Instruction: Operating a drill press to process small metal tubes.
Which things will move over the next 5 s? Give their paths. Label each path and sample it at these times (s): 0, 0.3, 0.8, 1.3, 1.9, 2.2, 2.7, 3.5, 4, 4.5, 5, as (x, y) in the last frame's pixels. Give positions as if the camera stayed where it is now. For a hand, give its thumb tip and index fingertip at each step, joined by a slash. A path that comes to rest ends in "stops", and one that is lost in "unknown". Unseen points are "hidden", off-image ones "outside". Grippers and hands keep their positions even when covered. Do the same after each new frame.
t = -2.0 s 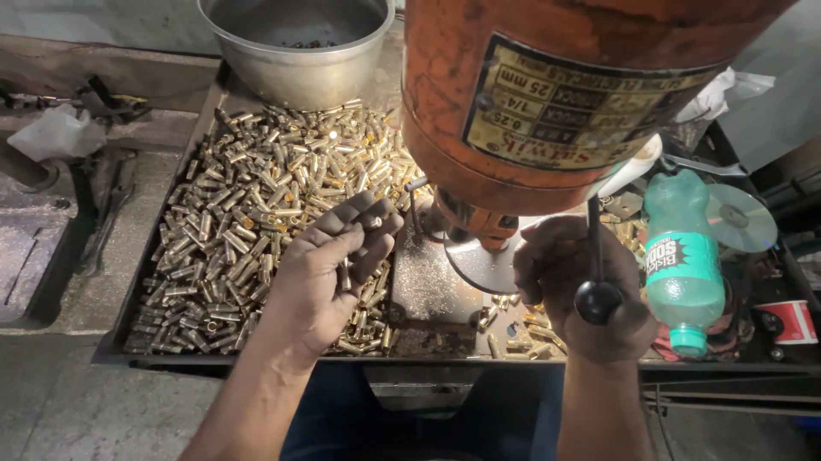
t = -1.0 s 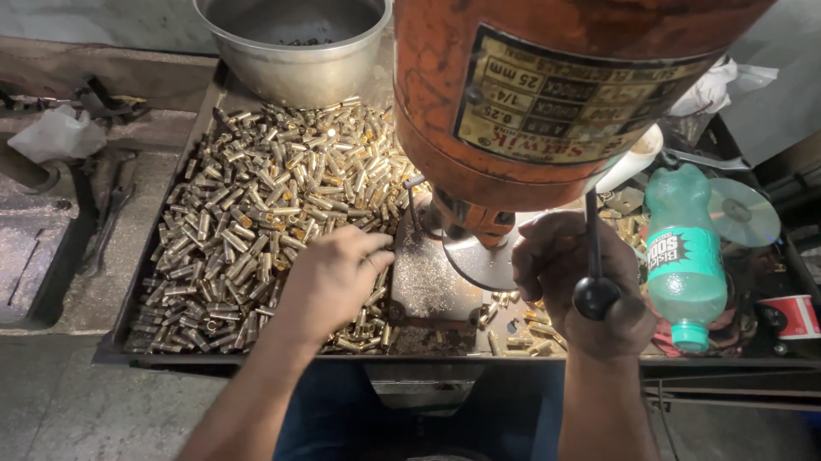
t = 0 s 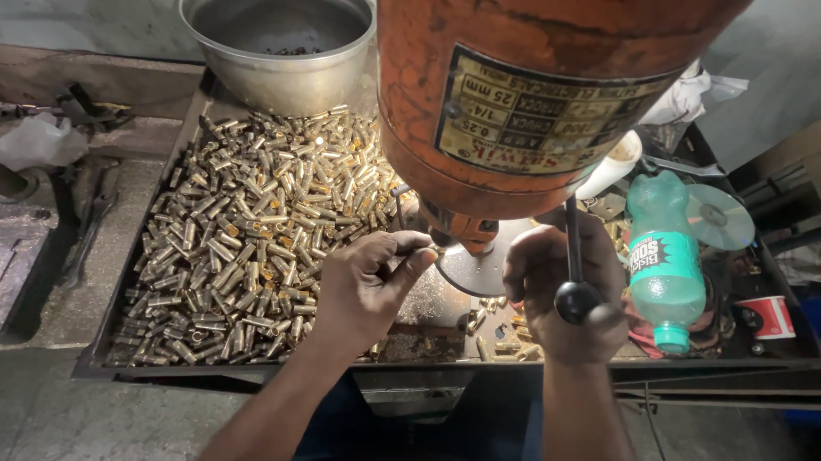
drill press feed lever with black ball knob: (576, 284) (555, 276) (542, 256) (579, 280) (579, 278) (581, 281) (573, 282) (551, 272) (576, 277) stops
small brass tube: hidden hidden hidden hidden hidden (410, 254) (432, 249) (435, 252) hidden hidden hidden
left hand: (431, 257)/(425, 242) (431, 260)/(425, 242) (429, 260)/(422, 246) (367, 233)/(371, 235) (373, 291)/(361, 295) (401, 251)/(403, 247) (429, 258)/(425, 241) (429, 261)/(425, 244) (365, 254)/(366, 245) (355, 288)/(359, 292) (358, 279)/(361, 276)
right hand: (620, 307)/(545, 214) (567, 293)/(551, 212) (540, 274)/(547, 208) (635, 342)/(530, 219) (631, 335)/(528, 222) (633, 337)/(525, 223) (613, 321)/(534, 216) (558, 275)/(540, 212) (619, 320)/(536, 213) stops

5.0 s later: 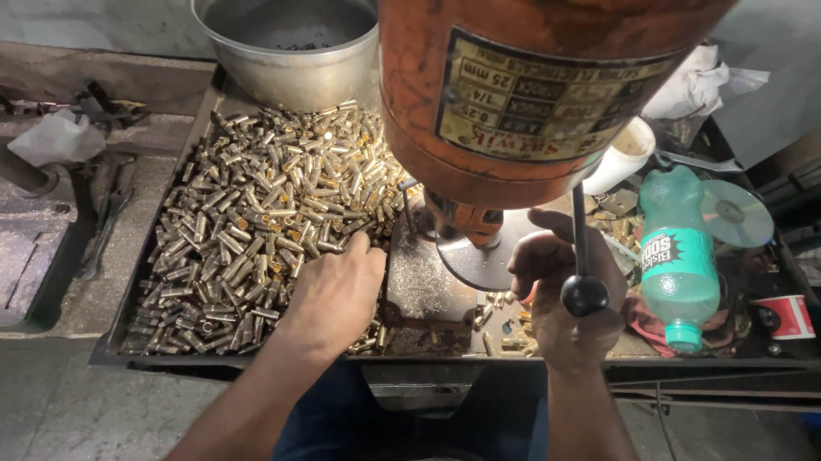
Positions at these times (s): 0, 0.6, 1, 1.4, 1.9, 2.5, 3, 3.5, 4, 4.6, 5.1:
drill press feed lever with black ball knob: (582, 277) (577, 278) (551, 264) (552, 264) (578, 275) (576, 275) (579, 275) (559, 274) (548, 267) (575, 279) (577, 278)
small brass tube: hidden hidden hidden hidden hidden hidden (419, 236) (438, 245) (437, 248) (436, 246) hidden
left hand: (363, 275)/(367, 271) (431, 252)/(427, 235) (435, 253)/(428, 236) (435, 252)/(429, 236) (368, 216)/(369, 217) (366, 255)/(368, 259) (417, 247)/(419, 227) (432, 253)/(426, 238) (431, 254)/(427, 239) (430, 255)/(429, 238) (376, 231)/(377, 227)
right hand: (625, 324)/(539, 216) (633, 333)/(544, 211) (557, 278)/(553, 209) (558, 267)/(549, 208) (626, 320)/(545, 208) (625, 320)/(542, 211) (624, 325)/(541, 211) (575, 296)/(552, 209) (555, 284)/(554, 211) (607, 316)/(548, 210) (625, 327)/(549, 208)

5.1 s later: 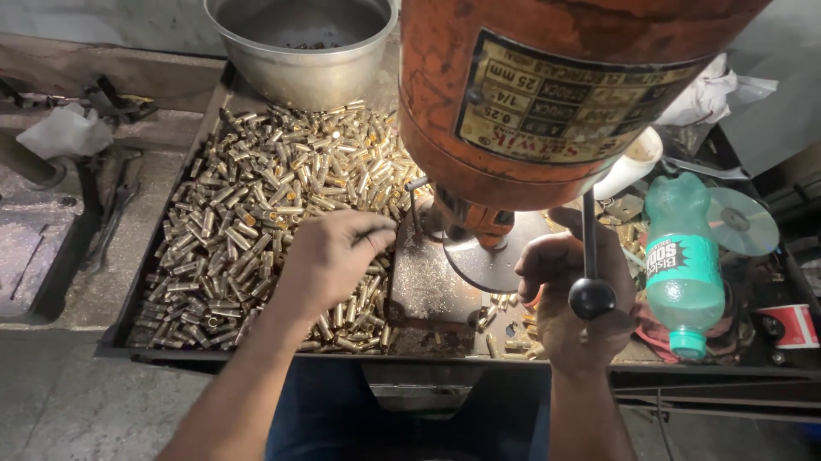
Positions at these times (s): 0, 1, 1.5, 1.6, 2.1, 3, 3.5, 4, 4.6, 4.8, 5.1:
drill press feed lever with black ball knob: (590, 280) (595, 280) (582, 280) (573, 277) (560, 266) (591, 279) (590, 280) (589, 279) (560, 265) (556, 259) (591, 283)
small brass tube: hidden (427, 238) (450, 245) (450, 245) (451, 247) hidden hidden hidden hidden hidden hidden
left hand: (387, 230)/(388, 227) (414, 245)/(416, 231) (444, 252)/(437, 234) (444, 253)/(437, 234) (444, 253)/(439, 235) (379, 216)/(377, 218) (380, 237)/(378, 231) (441, 253)/(438, 236) stops
right hand: (640, 330)/(561, 211) (642, 325)/(562, 212) (615, 310)/(563, 211) (593, 298)/(565, 212) (569, 281)/(565, 212) (641, 326)/(567, 210) (643, 325)/(563, 211) (640, 325)/(562, 211) (567, 278)/(562, 216) (559, 269)/(564, 215) (630, 306)/(566, 212)

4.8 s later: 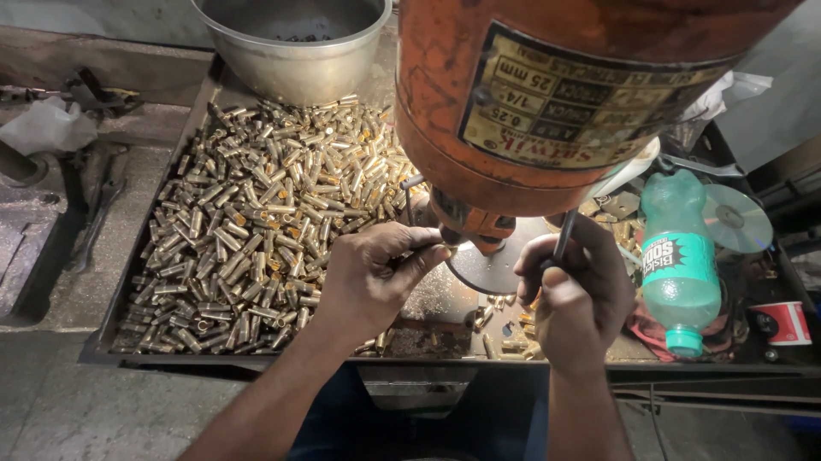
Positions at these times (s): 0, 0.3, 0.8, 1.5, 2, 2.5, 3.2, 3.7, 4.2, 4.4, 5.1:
drill press feed lever with black ball knob: (555, 260) (592, 284) (592, 279) (595, 282) (584, 278) (560, 262) (598, 282) stops
handful of small brass tubes: hidden (388, 266) hidden hidden hidden hidden (297, 15) (268, 11) hidden hidden hidden
left hand: (440, 255)/(439, 238) (440, 257)/(439, 235) (383, 261)/(379, 249) (420, 251)/(410, 240) (443, 250)/(436, 233) (442, 251)/(436, 234) (341, 9)/(335, 14) (308, 6)/(306, 16) (377, 179)/(364, 168) (382, 179)/(372, 173) (445, 252)/(440, 235)
right hand: (559, 270)/(563, 214) (633, 310)/(565, 211) (648, 328)/(562, 210) (647, 331)/(561, 211) (609, 299)/(562, 213) (562, 268)/(560, 213) (663, 331)/(567, 212) (652, 322)/(573, 216) (643, 321)/(571, 217) (654, 329)/(574, 216) (647, 317)/(596, 214)

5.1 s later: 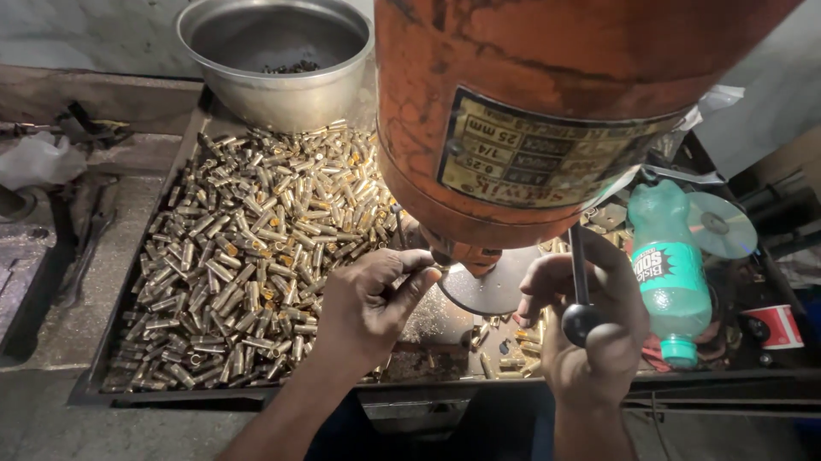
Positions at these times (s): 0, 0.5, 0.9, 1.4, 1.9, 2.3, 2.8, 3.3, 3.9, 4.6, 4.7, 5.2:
drill press feed lever with black ball knob: (582, 306) (552, 287) (542, 276) (586, 301) (581, 299) (582, 300) (557, 293) (545, 282) (582, 297) (578, 300) stops
left hand: (433, 277)/(428, 261) (433, 277)/(429, 262) (432, 278)/(427, 259) (359, 257)/(362, 253) (385, 314)/(364, 303) (420, 274)/(424, 253) (432, 276)/(426, 261) (430, 275)/(425, 263) (347, 241)/(347, 237) (377, 291)/(381, 270) (399, 286)/(399, 268) (429, 275)/(425, 259)
right hand: (625, 336)/(576, 235) (561, 303)/(573, 249) (546, 285)/(566, 236) (638, 361)/(551, 229) (638, 358)/(544, 232) (639, 360)/(546, 233) (575, 315)/(554, 241) (555, 297)/(552, 243) (634, 347)/(545, 233) (635, 348)/(545, 236) (635, 349)/(545, 236) (620, 344)/(546, 234)

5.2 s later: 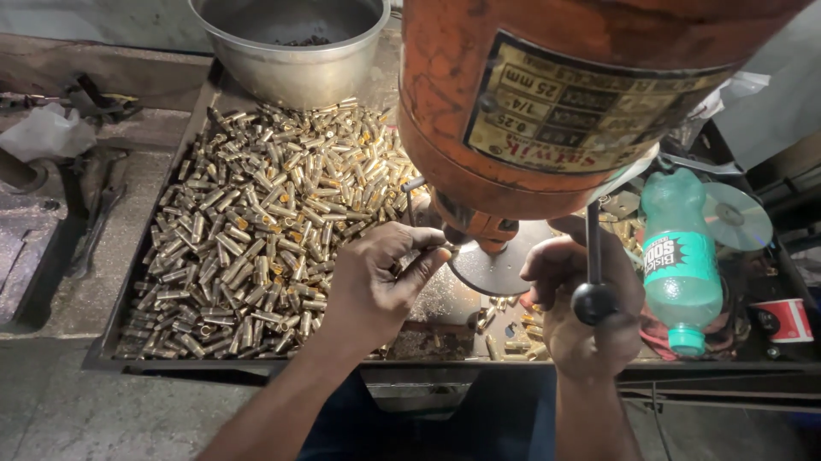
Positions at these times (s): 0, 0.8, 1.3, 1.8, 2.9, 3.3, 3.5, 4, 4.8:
drill press feed lever with black ball knob: (594, 286) (575, 279) (599, 283) (599, 284) (599, 281) (597, 283) (597, 284) (560, 267) (593, 276)
small brass tube: hidden hidden hidden hidden hidden (421, 246) (441, 244) (447, 249) hidden
left hand: (443, 256)/(439, 239) (442, 258)/(440, 241) (341, 219)/(343, 212) (353, 273)/(357, 282) (384, 286)/(371, 280) (422, 256)/(421, 239) (435, 256)/(433, 237) (439, 256)/(435, 239) (345, 208)/(347, 206)
right hand: (644, 329)/(565, 217) (596, 292)/(567, 223) (656, 333)/(568, 214) (655, 333)/(564, 214) (657, 334)/(563, 216) (669, 342)/(564, 211) (672, 343)/(560, 208) (569, 281)/(568, 216) (649, 330)/(559, 207)

